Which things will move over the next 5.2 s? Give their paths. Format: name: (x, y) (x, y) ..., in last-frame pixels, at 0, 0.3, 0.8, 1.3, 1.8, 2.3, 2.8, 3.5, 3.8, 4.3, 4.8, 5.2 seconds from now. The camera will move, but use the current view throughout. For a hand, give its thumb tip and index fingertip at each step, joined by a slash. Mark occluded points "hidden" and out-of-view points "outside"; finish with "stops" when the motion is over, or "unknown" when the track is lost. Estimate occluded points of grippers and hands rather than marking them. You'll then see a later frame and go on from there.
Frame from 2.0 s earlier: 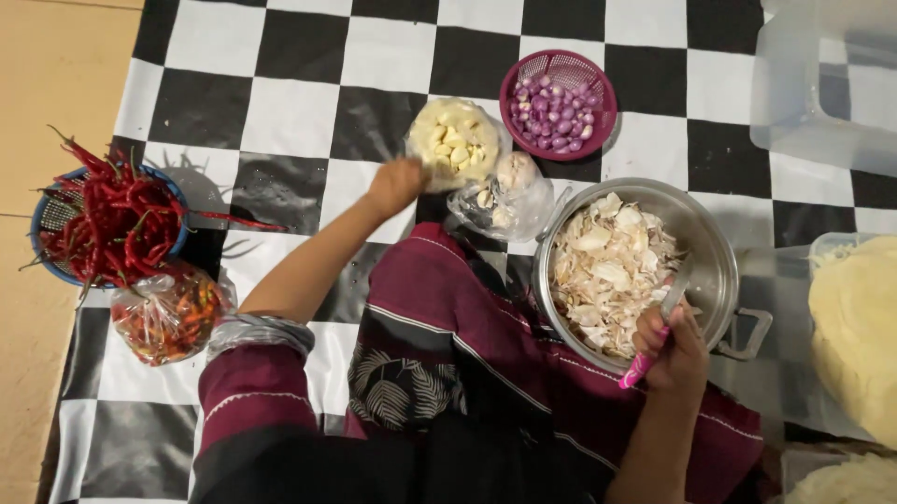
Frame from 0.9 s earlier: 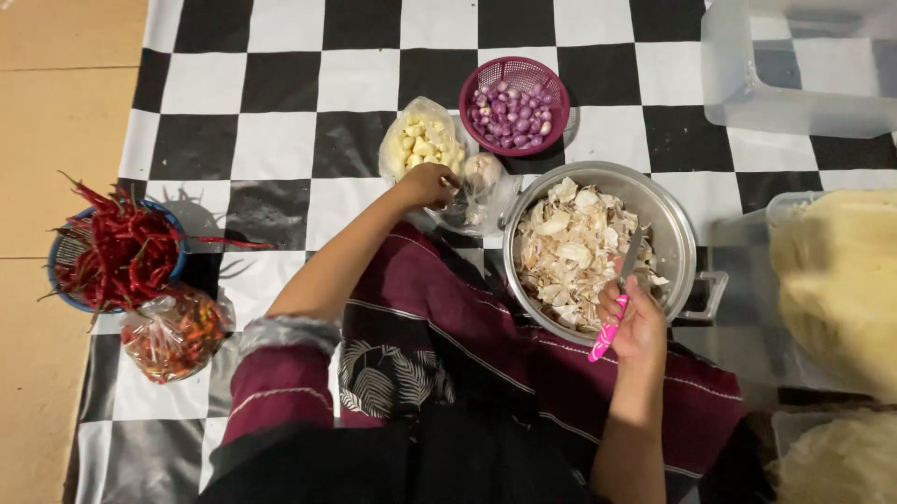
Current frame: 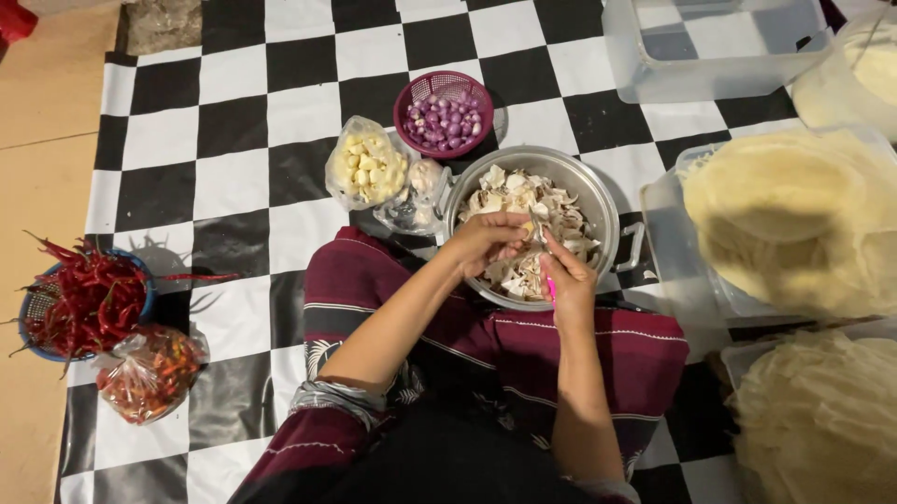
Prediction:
knife with pink handle: (547, 263) (572, 276) (535, 264) (538, 271) (553, 283) (580, 274) (544, 277) stops
garlic clove: (527, 227) (518, 234) (520, 232) (526, 238) (532, 247) (523, 252) (525, 230) stops
left hand: (521, 233)/(527, 218) (512, 239)/(525, 223) (526, 236)/(524, 222) (527, 242)/(525, 228) (527, 241)/(534, 230) (520, 258)/(529, 228) (519, 232)/(525, 211) stops
right hand: (544, 258)/(550, 235) (574, 248)/(584, 227) (530, 260)/(538, 230) (532, 255)/(537, 231) (554, 256)/(555, 242) (589, 245)/(589, 233) (543, 257)/(546, 225) (541, 261)/(542, 233) stops

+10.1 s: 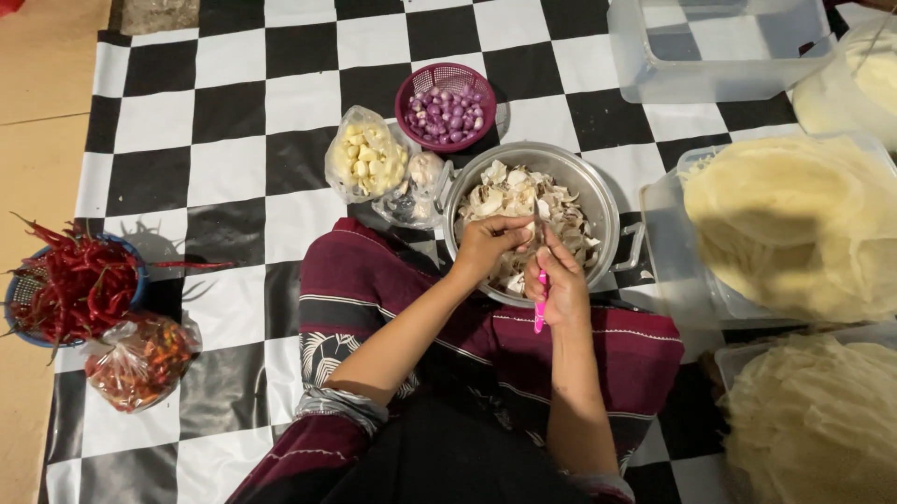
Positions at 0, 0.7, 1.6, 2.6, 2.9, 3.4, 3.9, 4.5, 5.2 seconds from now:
knife with pink handle: (541, 272) (545, 271) (547, 271) (543, 272) (544, 272) (544, 272) (549, 273) (549, 274) (563, 273)
right hand: (544, 252)/(545, 227) (551, 249)/(547, 229) (550, 250)/(550, 228) (547, 253)/(544, 229) (549, 252)/(544, 231) (548, 253)/(545, 227) (552, 253)/(545, 233) (552, 255)/(546, 238) (569, 246)/(563, 241)

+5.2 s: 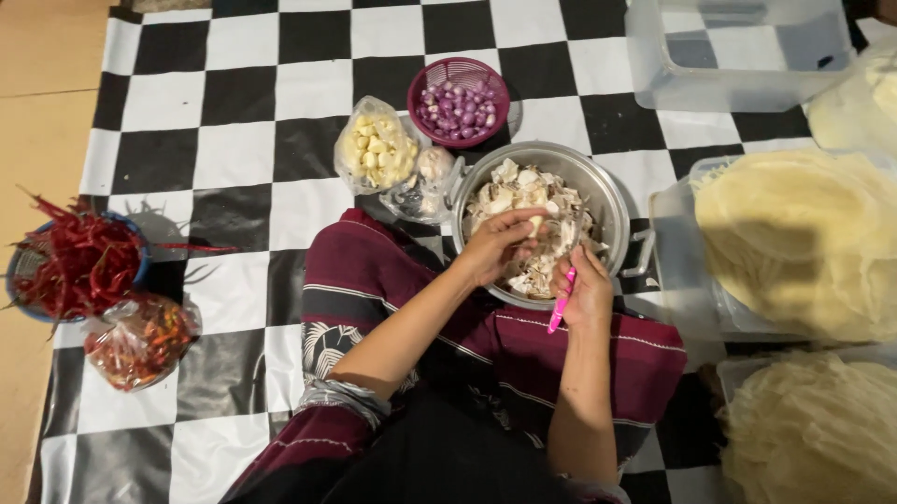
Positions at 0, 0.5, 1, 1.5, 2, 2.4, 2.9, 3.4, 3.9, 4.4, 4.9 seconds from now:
knife with pink handle: (570, 276) (568, 261) (563, 256) (557, 264) (562, 263) (554, 270) (569, 268) (568, 265) (560, 258) (601, 259) (594, 263)
small garlic clove: hidden hidden hidden hidden hidden (472, 172) (545, 217) hidden hidden hidden hidden
left hand: (532, 224)/(542, 210) (387, 141)/(386, 130) (434, 171)/(434, 173) (434, 184)/(430, 184) (410, 173)/(409, 177) (472, 178)/(475, 158) (537, 219)/(542, 205) (532, 214)/(538, 206) (507, 235)/(513, 227) (505, 223)/(525, 210) (554, 212)/(550, 207)
right hand: (578, 249)/(572, 244) (581, 240)/(570, 225) (577, 234)/(562, 236) (548, 244)/(551, 245) (552, 245)/(551, 242) (552, 240)/(542, 235) (574, 243)/(567, 226) (581, 241)/(580, 227) (558, 227)/(561, 218) (569, 222)/(570, 221) (600, 255)/(609, 243)

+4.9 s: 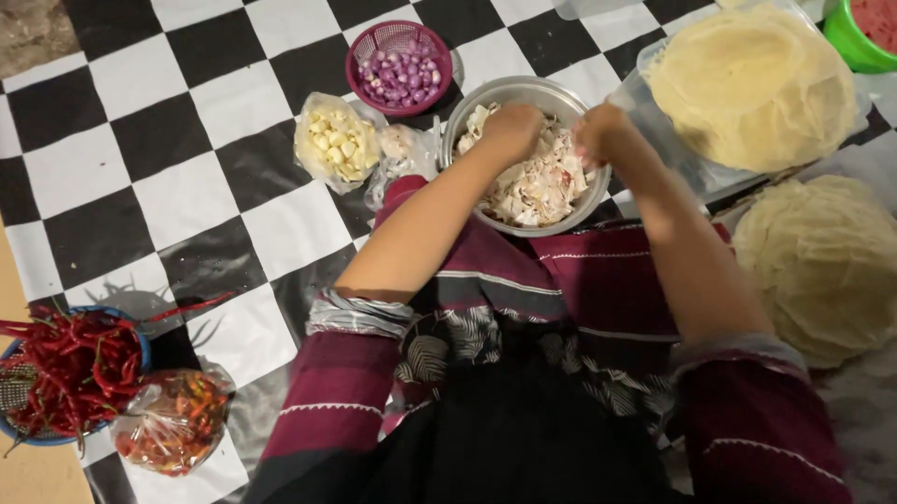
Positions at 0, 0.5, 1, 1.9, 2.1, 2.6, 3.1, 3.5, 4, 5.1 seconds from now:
knife with pink handle: (583, 172) (576, 178) hidden hidden (553, 174) (537, 157) (527, 148) (543, 158) (563, 160) (545, 163)
small garlic clove: hidden hidden hidden hidden hidden (506, 125) (507, 129) (514, 128) (514, 129) (519, 112)
left hand: (533, 137)/(527, 134) (511, 118)/(507, 121) (505, 191)/(503, 195) (519, 160)/(501, 164) (496, 158)/(505, 161) (506, 123)/(506, 111) (505, 127)/(501, 118) (508, 128)/(509, 116) (516, 136)/(517, 113) (522, 120)/(516, 104)
right hand: (585, 163)/(588, 149) (548, 178)/(556, 176) (544, 185)/(543, 167) (531, 134)/(519, 112) (530, 141)/(524, 131) (526, 139)/(521, 110) (523, 139)/(520, 114) (530, 137)/(523, 122) (554, 124)/(551, 106) (542, 144)/(532, 122)

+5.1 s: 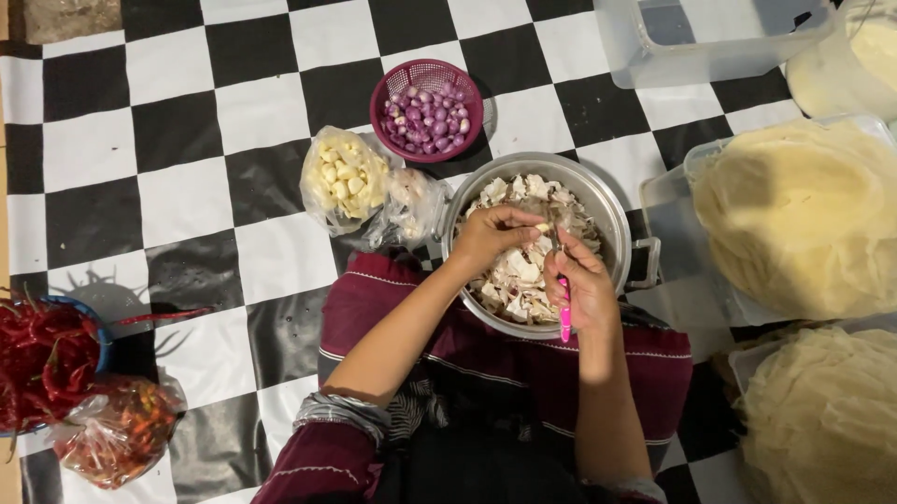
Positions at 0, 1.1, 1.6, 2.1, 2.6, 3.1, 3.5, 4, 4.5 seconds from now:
knife with pink handle: (562, 279) (588, 284) (557, 285) stops
right hand: (563, 257)/(558, 230) (597, 248)/(595, 228) (555, 262)/(555, 230) stops

